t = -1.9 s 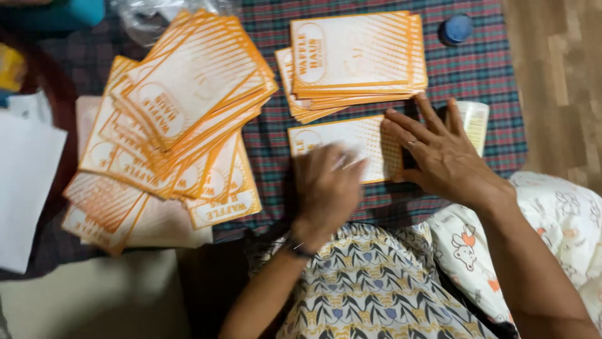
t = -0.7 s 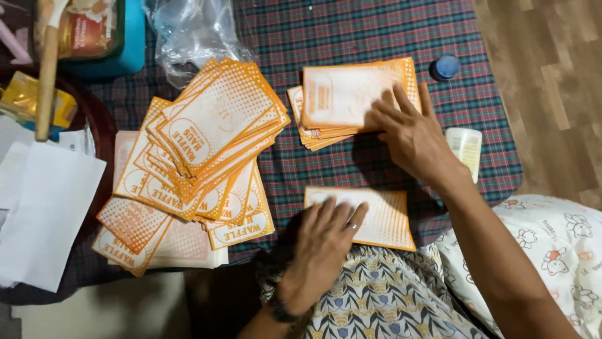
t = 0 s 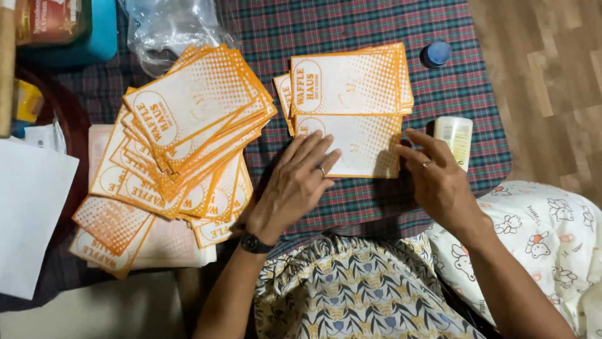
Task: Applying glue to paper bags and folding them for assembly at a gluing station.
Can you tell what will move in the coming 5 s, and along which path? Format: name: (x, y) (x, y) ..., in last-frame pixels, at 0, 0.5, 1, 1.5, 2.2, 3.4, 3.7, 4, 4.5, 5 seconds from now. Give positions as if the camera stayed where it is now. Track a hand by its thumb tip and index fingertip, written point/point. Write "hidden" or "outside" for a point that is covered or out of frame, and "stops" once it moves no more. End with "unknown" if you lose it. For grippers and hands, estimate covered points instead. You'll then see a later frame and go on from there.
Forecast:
white glue bottle with red nozzle: (453, 142) (453, 142) (452, 144) (450, 147) (449, 145) (449, 145) (449, 145) (449, 145) (459, 130) (426, 143)
orange and white Waffle Haus paper bag: (348, 146) (355, 140) (344, 152) (341, 153) (334, 157) (335, 161) (335, 162) (334, 156) (327, 154) (328, 156)
left hand: (335, 180)/(339, 154) (335, 160)/(335, 154) (325, 128)/(305, 160) (346, 179)/(356, 177) (334, 175)/(334, 178) (367, 179)/(363, 176) (367, 178)/(361, 170) (364, 179)/(342, 196) (366, 170)/(352, 138) (370, 184)/(351, 139)
right hand: (413, 161)/(396, 147) (450, 144)/(449, 134) (426, 153)/(460, 112) (436, 146)/(473, 115) (386, 179)/(379, 172) (387, 180)/(389, 176) (392, 176)/(390, 172) (440, 142)/(449, 130) (462, 139)/(468, 132) (423, 155)/(447, 131)

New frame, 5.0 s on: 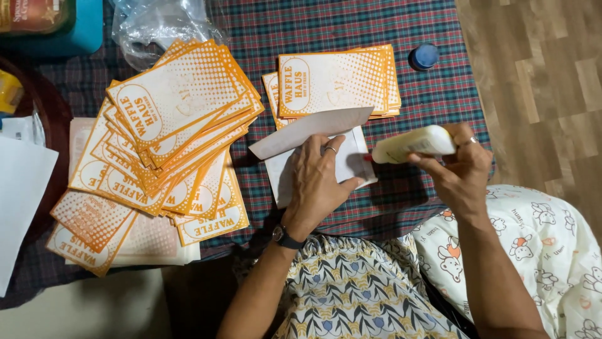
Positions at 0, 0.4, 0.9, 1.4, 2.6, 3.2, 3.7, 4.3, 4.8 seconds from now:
white glue bottle with red nozzle: (414, 145) (403, 122) (431, 164) (418, 171) (337, 186) (437, 148) stops
orange and white Waffle Haus paper bag: (317, 155) (316, 154) (317, 161) (316, 160) (313, 153) (333, 174) stops
left hand: (358, 184)/(340, 139) (359, 197)/(338, 138) (362, 191)/(339, 136) (351, 182)/(341, 138) (322, 157)/(317, 181) (337, 218)/(342, 209) (306, 211)/(311, 205) (304, 210)/(309, 201) (313, 206)/(309, 202)
right hand: (411, 157)/(434, 133) (399, 131)/(423, 113) (435, 179)/(449, 164) (416, 187)/(433, 171) (343, 197)/(357, 171) (444, 138)/(472, 107) (376, 206)/(366, 208) (374, 207)/(367, 205) (376, 206)/(373, 159)

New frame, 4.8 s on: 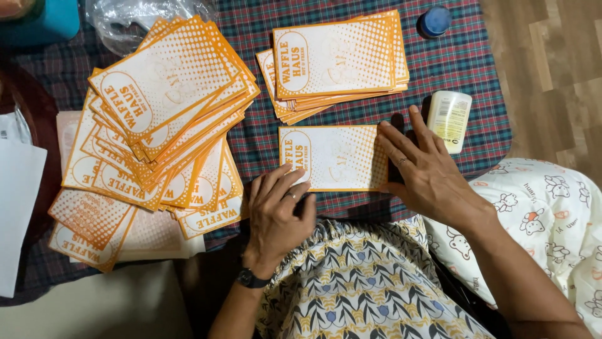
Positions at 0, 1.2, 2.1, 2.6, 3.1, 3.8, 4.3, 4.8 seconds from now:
white glue bottle with red nozzle: (450, 121) (450, 121) (450, 121) (450, 121) (450, 121) (450, 121) (442, 123) (432, 118)
orange and white Waffle Haus paper bag: (333, 158) (328, 163) (172, 90) stops
orange and white Waffle Haus paper bag: (333, 58) (330, 61) (330, 154) (329, 154) (327, 157) (328, 155) (326, 154) (326, 148)
left hand: (313, 190)/(309, 186) (355, 199)/(319, 142) (306, 158)/(302, 158) (335, 194)/(326, 160) (316, 171)/(317, 168) (351, 169)/(356, 162) (356, 155)/(342, 123) (367, 179)/(345, 115)
right hand: (380, 187)/(376, 137) (363, 94)/(353, 58) (401, 161)/(381, 140) (409, 158)/(386, 137) (420, 156)/(396, 153) (413, 139)/(390, 122) (439, 127)/(472, 94) (424, 133)/(448, 117)

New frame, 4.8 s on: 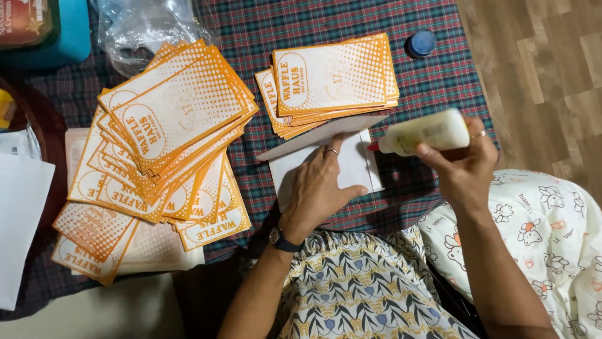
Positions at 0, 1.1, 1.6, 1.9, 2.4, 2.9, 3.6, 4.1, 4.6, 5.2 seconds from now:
white glue bottle with red nozzle: (424, 134) (438, 176) (421, 183) (366, 199) (313, 208) (433, 158) (421, 153) stops
left hand: (365, 191)/(343, 131) (364, 200)/(341, 141) (353, 188)/(343, 136) (338, 158)/(339, 139) (328, 148)/(336, 141) (330, 229)/(328, 222) (303, 212)/(302, 204) (303, 212)/(303, 205) (298, 213)/(302, 203) (340, 173)/(340, 148)
right hand: (418, 147)/(440, 132) (435, 195)/(452, 170) (419, 202)/(436, 176) (370, 207)/(381, 184) (323, 217)/(328, 187) (441, 147)/(446, 125) (374, 188)/(364, 190) (370, 189)/(364, 190) (376, 191)/(359, 141) (374, 191)/(355, 140)

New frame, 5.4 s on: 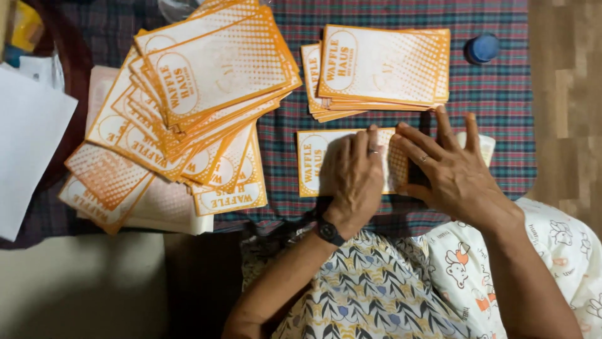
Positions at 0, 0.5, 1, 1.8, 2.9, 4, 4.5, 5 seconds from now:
white glue bottle with red nozzle: (482, 151) (482, 151) (482, 151) (482, 151) (475, 163) (466, 133) (470, 178) (476, 189)
orange and white Waffle Haus paper bag: (352, 162) (352, 163) (357, 195) (232, 59) stops
orange and white Waffle Haus paper bag: (378, 65) (378, 65) (378, 70) (358, 161) (361, 152) (356, 154) stops
left hand: (377, 154)/(374, 128) (303, 158)/(295, 133) (324, 213)/(366, 180) (358, 202)/(356, 157) (381, 164)/(365, 178) (394, 200)/(381, 125) (395, 204)/(383, 125) (386, 188)/(382, 127)
right hand: (398, 190)/(396, 133) (399, 198)/(397, 134) (408, 118)/(397, 70) (428, 180)/(409, 152) (463, 167)/(505, 132) (443, 142)/(476, 130) (455, 194)/(472, 186) (459, 204)/(479, 198)

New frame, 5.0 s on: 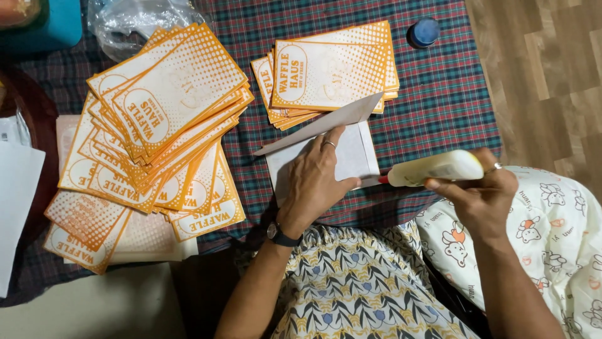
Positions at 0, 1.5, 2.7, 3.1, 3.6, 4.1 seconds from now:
white glue bottle with red nozzle: (435, 169) (433, 147) (424, 141) stops
orange and white Waffle Haus paper bag: (321, 153) (324, 165) (322, 163) stops
left hand: (358, 183)/(341, 125) (345, 218)/(345, 213) (303, 202)/(303, 197) stops
right hand: (429, 186)/(447, 177) (436, 137)/(441, 111) (374, 182)/(364, 183) (382, 180)/(361, 137) (370, 183)/(363, 184) (371, 182)/(367, 185)

